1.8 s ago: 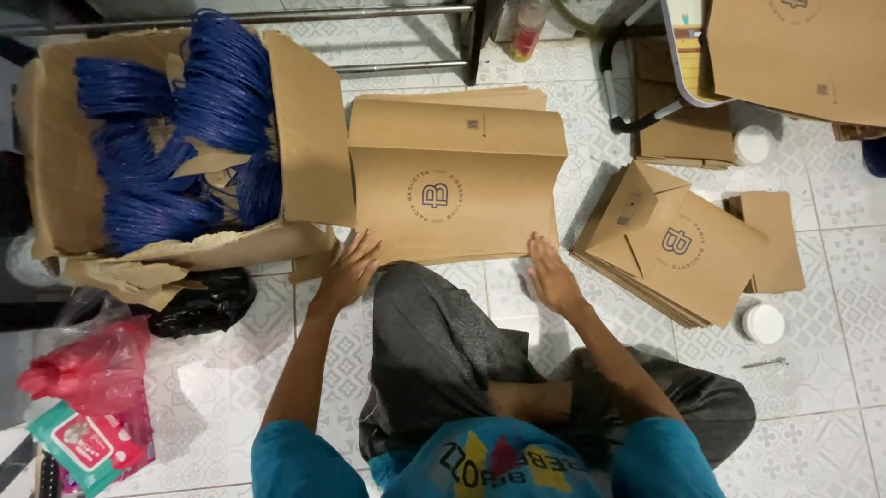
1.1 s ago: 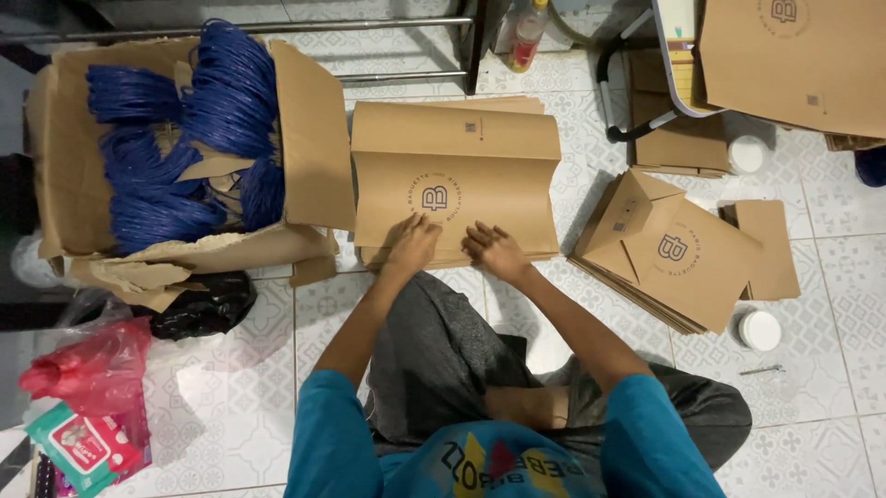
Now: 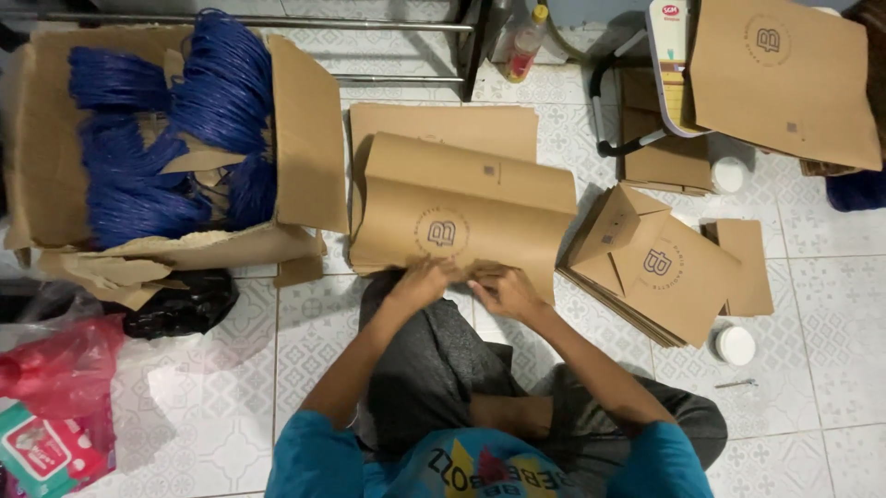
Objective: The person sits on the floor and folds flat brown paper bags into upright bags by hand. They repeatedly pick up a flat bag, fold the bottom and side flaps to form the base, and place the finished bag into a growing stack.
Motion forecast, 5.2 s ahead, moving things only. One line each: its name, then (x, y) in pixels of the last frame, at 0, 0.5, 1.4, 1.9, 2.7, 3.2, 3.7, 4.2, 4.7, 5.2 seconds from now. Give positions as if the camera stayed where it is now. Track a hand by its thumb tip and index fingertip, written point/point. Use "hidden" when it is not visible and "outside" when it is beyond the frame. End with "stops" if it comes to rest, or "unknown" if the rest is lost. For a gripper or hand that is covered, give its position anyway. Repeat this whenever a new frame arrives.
brown paper bag with logo: (462, 214) (461, 243) (579, 284) (614, 354) (610, 371) (571, 345) (675, 260) (596, 291) (581, 283) (539, 237)
left hand: (447, 281)/(456, 275) (456, 321)/(468, 309) (599, 278)/(607, 267) (636, 349)/(647, 358) (613, 359)/(622, 362) (484, 261)/(484, 264) (501, 277)/(489, 227) (516, 298)/(533, 298) (525, 297)/(508, 253) (466, 239)/(465, 236)
right hand: (464, 283)/(472, 288) (460, 190)/(465, 174) (607, 278)/(606, 277) (751, 409)/(750, 408) (647, 371)/(646, 368) (647, 361)/(643, 362) (802, 331)/(791, 324) (681, 332)/(639, 298) (626, 318)/(645, 282) (604, 259)/(615, 246)

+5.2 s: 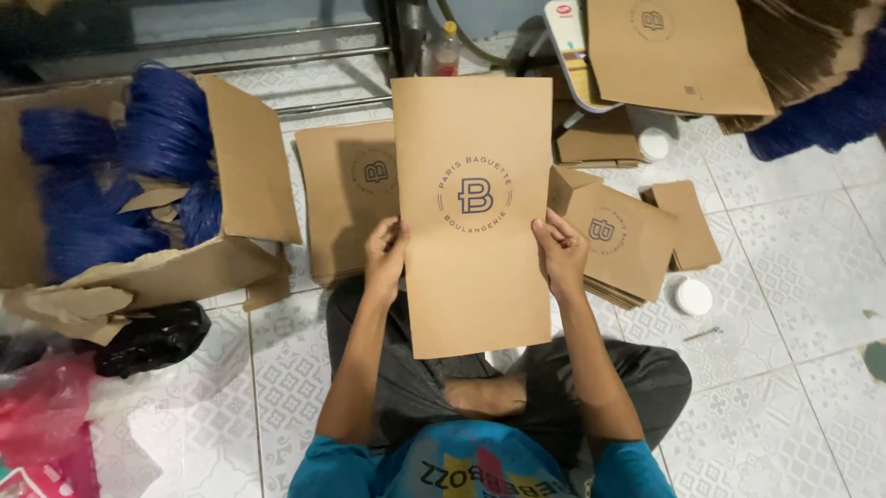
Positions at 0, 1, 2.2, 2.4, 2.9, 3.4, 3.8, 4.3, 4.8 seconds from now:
brown paper bag with logo: (475, 212) (433, 132) (402, 195) (399, 199) (399, 200) (398, 198) (404, 199) (448, 176) (595, 236)
left hand: (406, 222)/(407, 221) (369, 129)/(367, 115) (391, 197)/(383, 176) (364, 199)/(354, 177) (395, 207)/(392, 184) (350, 198)/(324, 178) (345, 181)/(334, 171) (483, 157)/(501, 145) (534, 206)/(498, 152)
right hand: (538, 223)/(547, 211) (488, 174)/(508, 151) (375, 179)/(380, 164) (425, 173)/(435, 157) (397, 208)/(395, 185) (461, 183)/(478, 165) (446, 229)/(452, 202) (500, 169)/(505, 152) (641, 284)/(658, 282)

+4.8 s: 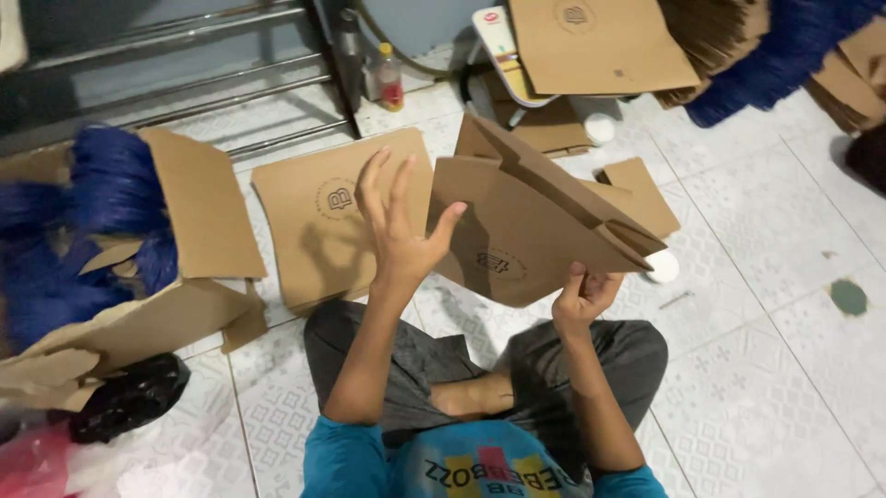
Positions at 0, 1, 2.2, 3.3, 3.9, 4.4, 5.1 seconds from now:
brown paper bag with logo: (533, 221) (546, 299) (562, 271) (543, 269) (530, 268) (534, 263) (533, 261)
left hand: (460, 201)/(413, 156) (550, 443)/(579, 375) (546, 340)/(527, 333) (501, 321)/(501, 293) (504, 315)/(510, 304) (506, 338)/(509, 326) (511, 344)/(507, 344)
right hand: (583, 258)/(597, 255) (564, 268)/(565, 251) (560, 336)/(573, 340) (578, 340)/(609, 342) (572, 314)/(584, 305) (556, 343)/(560, 333) (519, 349)/(518, 347)

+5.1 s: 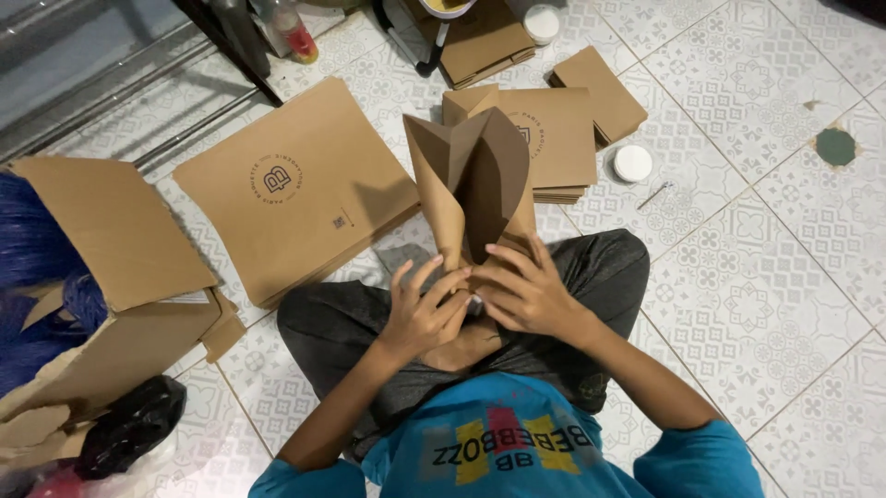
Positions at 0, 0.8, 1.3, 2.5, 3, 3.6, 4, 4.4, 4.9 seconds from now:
brown paper bag with logo: (475, 201) (467, 197) (463, 190) (458, 198) (437, 190) (483, 193) (502, 196) (484, 182) (485, 191)
left hand: (470, 294)/(467, 294) (448, 238)/(454, 226) (443, 247)/(439, 234) (420, 233)/(423, 235) (436, 266)/(383, 231) (403, 204)/(390, 168) (458, 252)/(453, 234) (464, 255)/(463, 245) (457, 253)/(463, 257)
right hand: (480, 297)/(479, 294) (536, 256)/(538, 246) (440, 250)/(436, 243) (462, 276)/(454, 263) (445, 297)/(436, 281) (549, 288)/(535, 283) (522, 293)/(507, 288) (487, 260)/(479, 245) (472, 257)/(490, 256)

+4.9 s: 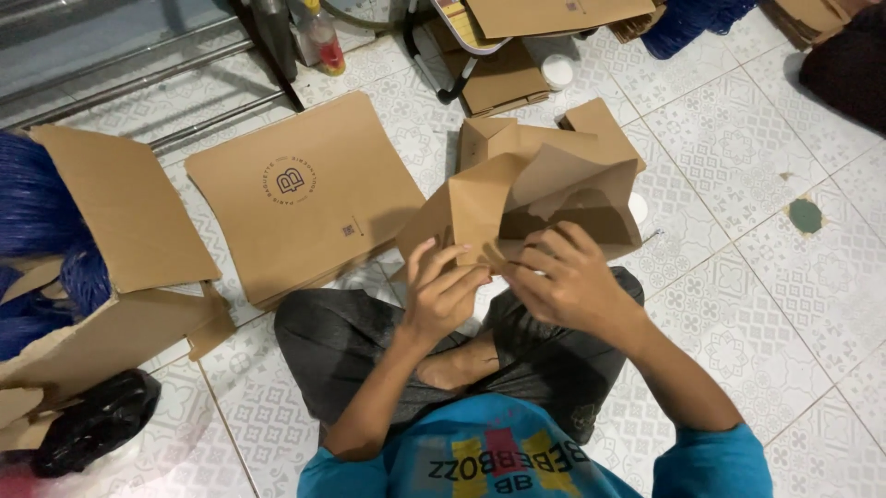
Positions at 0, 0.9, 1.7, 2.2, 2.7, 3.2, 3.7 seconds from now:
brown paper bag with logo: (519, 214) (507, 231) (497, 235) (514, 262) (529, 209) (517, 215) (509, 211)
left hand: (485, 271)/(489, 274) (467, 275)/(471, 285) (499, 292)/(499, 288) (442, 237)/(452, 245) (548, 305)/(538, 289) (489, 304)/(472, 269) (464, 243)/(437, 236)
right hand: (502, 275)/(518, 276) (536, 279)/(538, 280) (504, 290)/(509, 297) (599, 305)/(594, 295) (564, 291)/(547, 282) (527, 299)/(493, 273) (543, 279)/(552, 278)

